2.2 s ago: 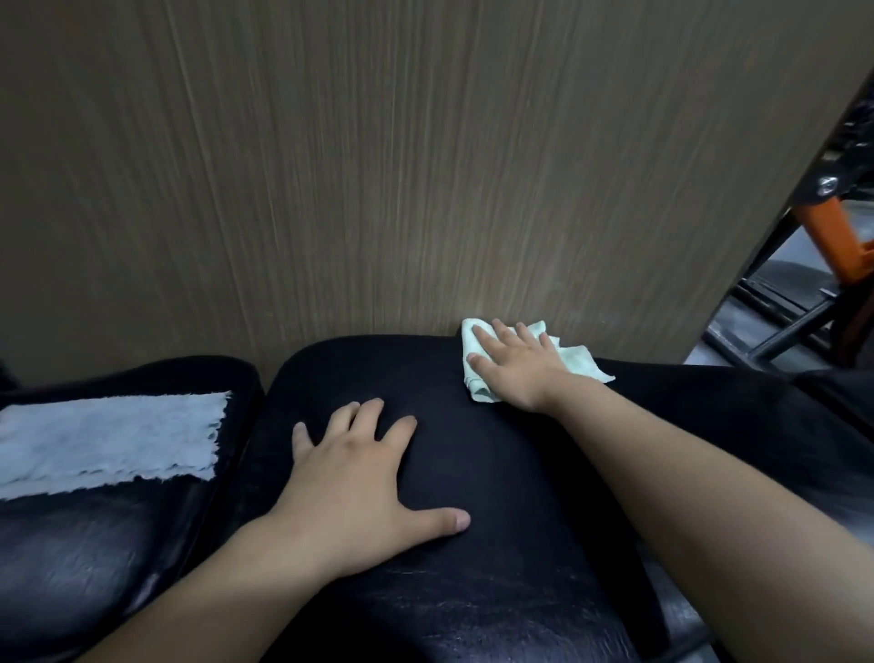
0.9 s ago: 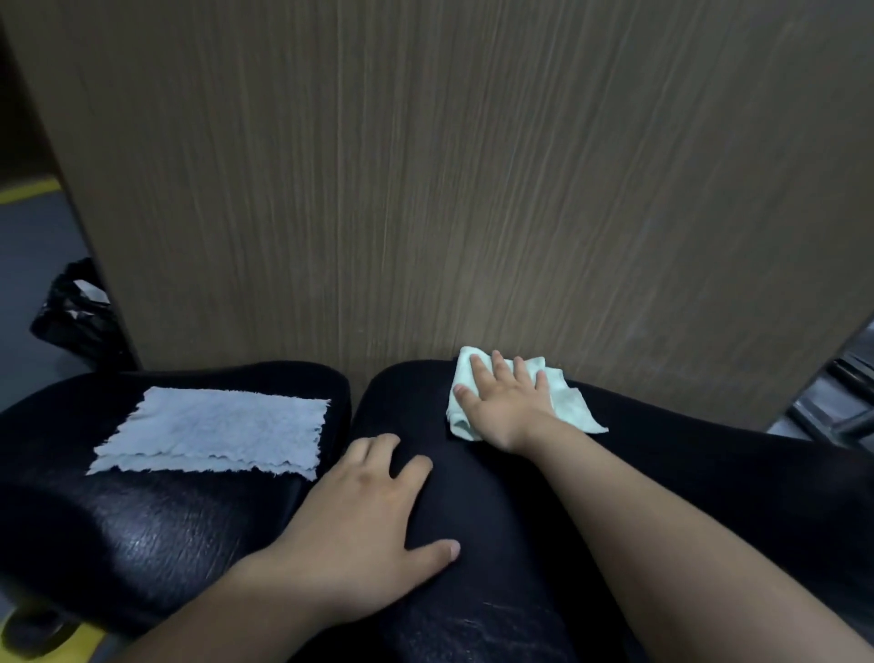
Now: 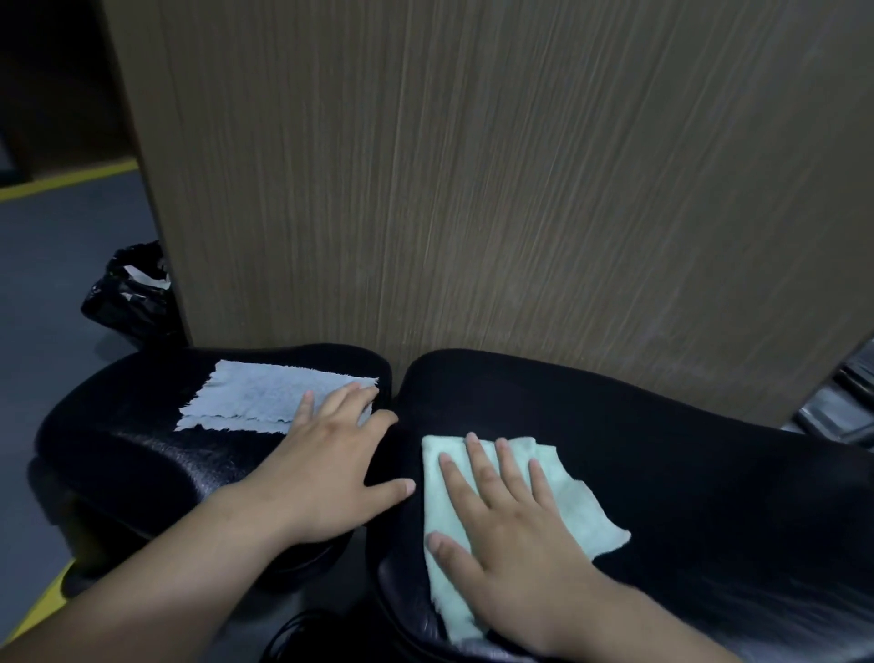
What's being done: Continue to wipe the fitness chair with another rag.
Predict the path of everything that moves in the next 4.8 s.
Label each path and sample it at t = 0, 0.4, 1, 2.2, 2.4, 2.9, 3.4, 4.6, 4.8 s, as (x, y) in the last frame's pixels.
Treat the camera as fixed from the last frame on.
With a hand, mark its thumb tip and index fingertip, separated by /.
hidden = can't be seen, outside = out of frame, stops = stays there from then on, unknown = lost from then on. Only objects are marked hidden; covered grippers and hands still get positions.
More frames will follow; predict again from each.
mint green rag: (508, 519) (501, 382) (470, 531) (476, 396) (468, 367) (494, 362) (560, 375) (796, 444) (830, 448)
left hand: (417, 477)/(401, 404) (415, 465)/(391, 410) (402, 460)/(419, 403) (448, 418)/(467, 375) (446, 393)/(447, 351) (479, 354)/(472, 340) (554, 376)/(545, 346) (826, 521)/(738, 428) (825, 526)/(738, 431)
right hand: (431, 519)/(440, 444) (446, 374)/(462, 341) (397, 551)/(430, 445) (459, 422)/(457, 377) (460, 384)/(454, 349) (486, 352)/(481, 350) (563, 371)/(556, 357) (817, 443)/(800, 434) (856, 449)/(841, 441)

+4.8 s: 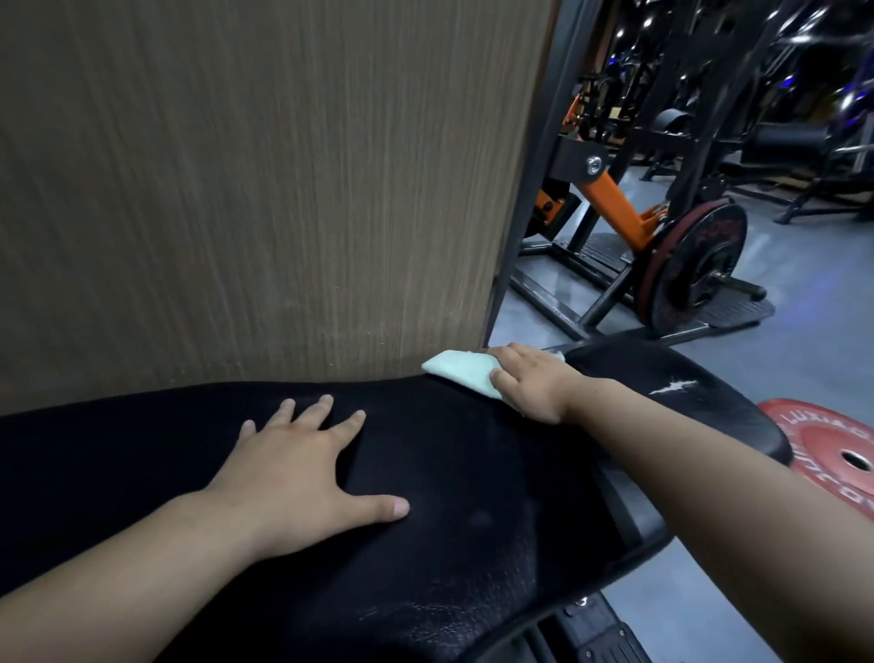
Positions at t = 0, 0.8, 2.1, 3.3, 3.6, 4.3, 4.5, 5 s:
mint green rag: (482, 372) (608, 469) (497, 550) outside outside outside outside outside
left hand: (408, 506)/(362, 402) (408, 507)/(364, 411) (312, 521)/(282, 447) outside outside outside outside outside
right hand: (494, 368)/(494, 359) (646, 509)/(659, 473) outside/(421, 543) outside outside outside outside outside

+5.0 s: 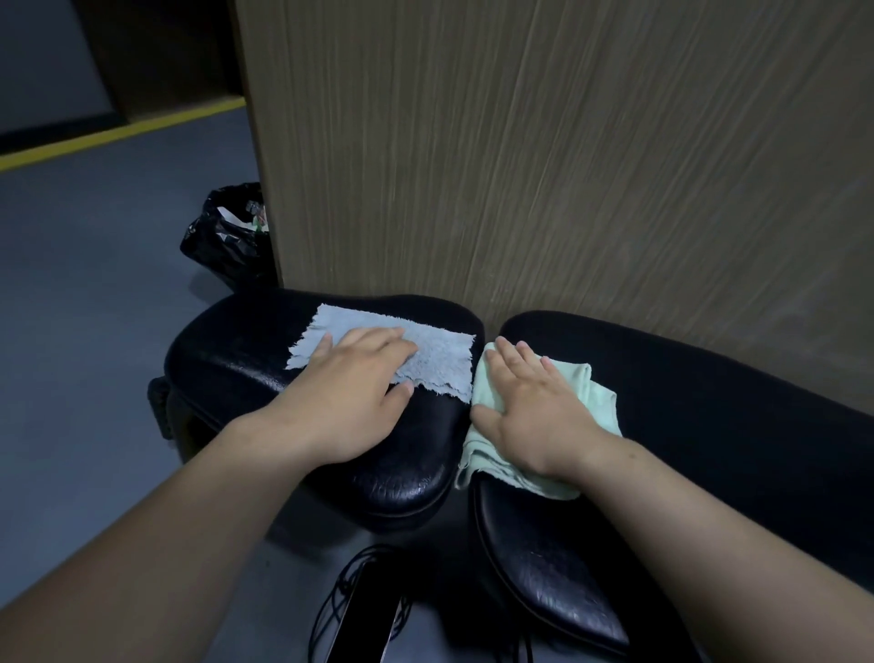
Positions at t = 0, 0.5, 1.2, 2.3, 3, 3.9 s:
mint green rag: (538, 418) (552, 362) (581, 518) stops
grey-blue rag with scalloped edges: (389, 351) (389, 351) (389, 351) (415, 332) (588, 348) (579, 367)
left hand: (411, 377)/(417, 336) (407, 375)/(413, 335) (354, 337)/(358, 309) (357, 272)/(359, 278) (521, 309)/(549, 291) (570, 399)/(567, 377)
right hand: (473, 399)/(488, 337) (507, 338)/(517, 301) (524, 461)/(514, 384) (502, 304)/(505, 303) (696, 314)/(681, 312) (624, 401)/(609, 380)

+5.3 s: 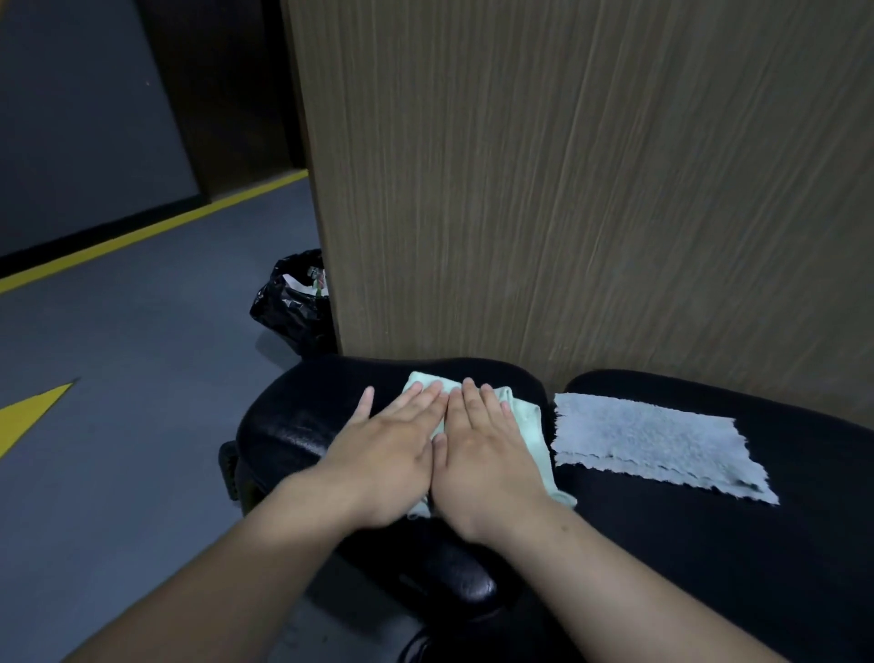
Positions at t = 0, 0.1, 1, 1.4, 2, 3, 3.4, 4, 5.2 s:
mint green rag: (478, 440) (478, 413) (455, 499) (485, 425) (491, 437) (417, 374) (350, 369) (319, 379) (459, 520)
left hand: (438, 428)/(448, 379) (445, 396)/(451, 358) (377, 459)/(381, 397) (350, 461)/(341, 400) (353, 462)/(342, 401) (351, 460)/(336, 395) (342, 469)/(334, 396) (215, 474)/(211, 443) (309, 434)/(340, 401)
right hand: (441, 419)/(458, 376) (449, 399)/(465, 359) (429, 503)/(427, 431) (426, 418)/(442, 372) (437, 436)/(446, 382) (396, 350)/(391, 367) (327, 351)/(320, 366) (241, 387)/(259, 388) (343, 568)/(417, 443)

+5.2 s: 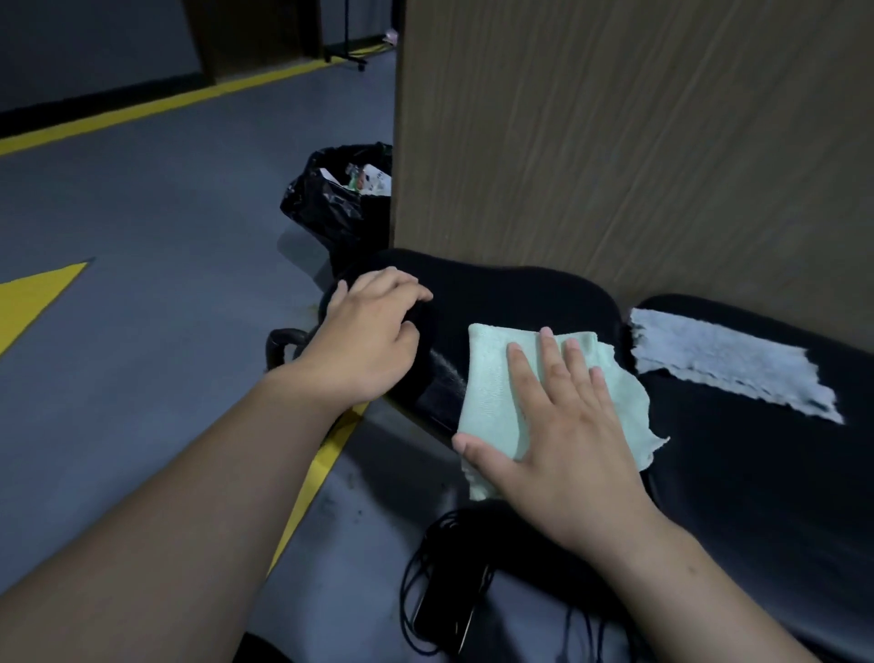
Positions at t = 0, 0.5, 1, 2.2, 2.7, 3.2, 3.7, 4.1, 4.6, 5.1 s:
mint green rag: (549, 407) (589, 451) (561, 422) (530, 306) (507, 329) (517, 343) (512, 342) (517, 329) stops
left hand: (403, 315)/(430, 287) (446, 328)/(461, 302) (444, 326)/(450, 294) (435, 296)/(434, 277) (481, 316)/(487, 304) (511, 305)/(497, 273) (494, 311)/(494, 265) (607, 271)/(570, 252) (681, 311)/(674, 301) (688, 314)/(688, 318)
right hand: (462, 429)/(520, 330) (526, 461)/(581, 365) (499, 436)/(549, 343) (474, 300)/(516, 257) (505, 328)/(501, 273) (530, 332)/(552, 336) (526, 339)/(554, 287) (731, 338)/(712, 318) (786, 348)/(778, 324) (798, 351)/(806, 352)

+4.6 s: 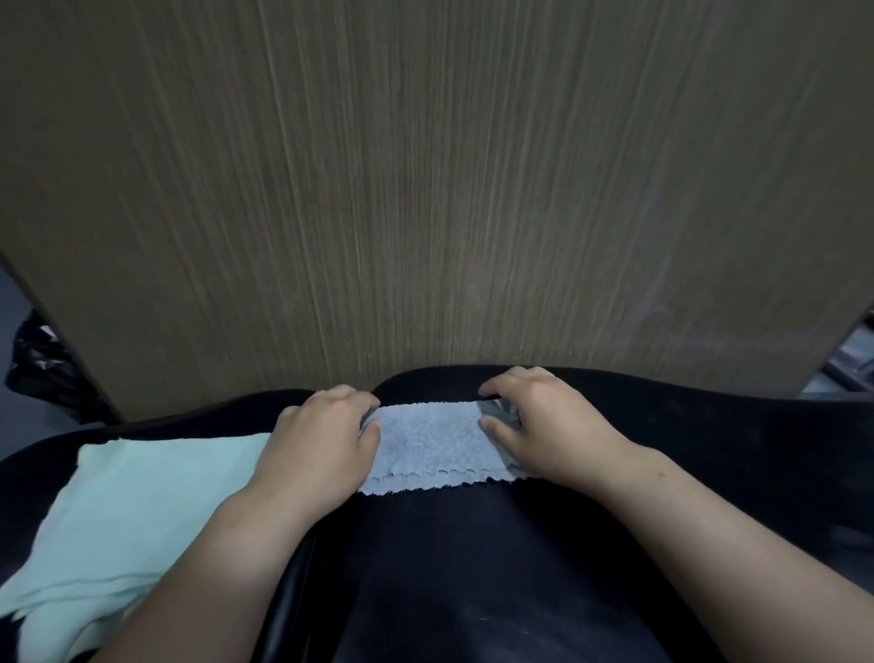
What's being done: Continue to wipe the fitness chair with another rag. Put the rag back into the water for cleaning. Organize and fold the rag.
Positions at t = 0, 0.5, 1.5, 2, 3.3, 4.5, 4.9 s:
grey-blue rag with scalloped edges: (434, 444) (437, 445) (671, 484) hidden outside outside outside
left hand: (378, 409)/(381, 392) (379, 413)/(374, 420) (532, 498)/(576, 474) unknown
right hand: (480, 413)/(478, 384) (489, 413)/(496, 412) (783, 463)/(769, 416) unknown

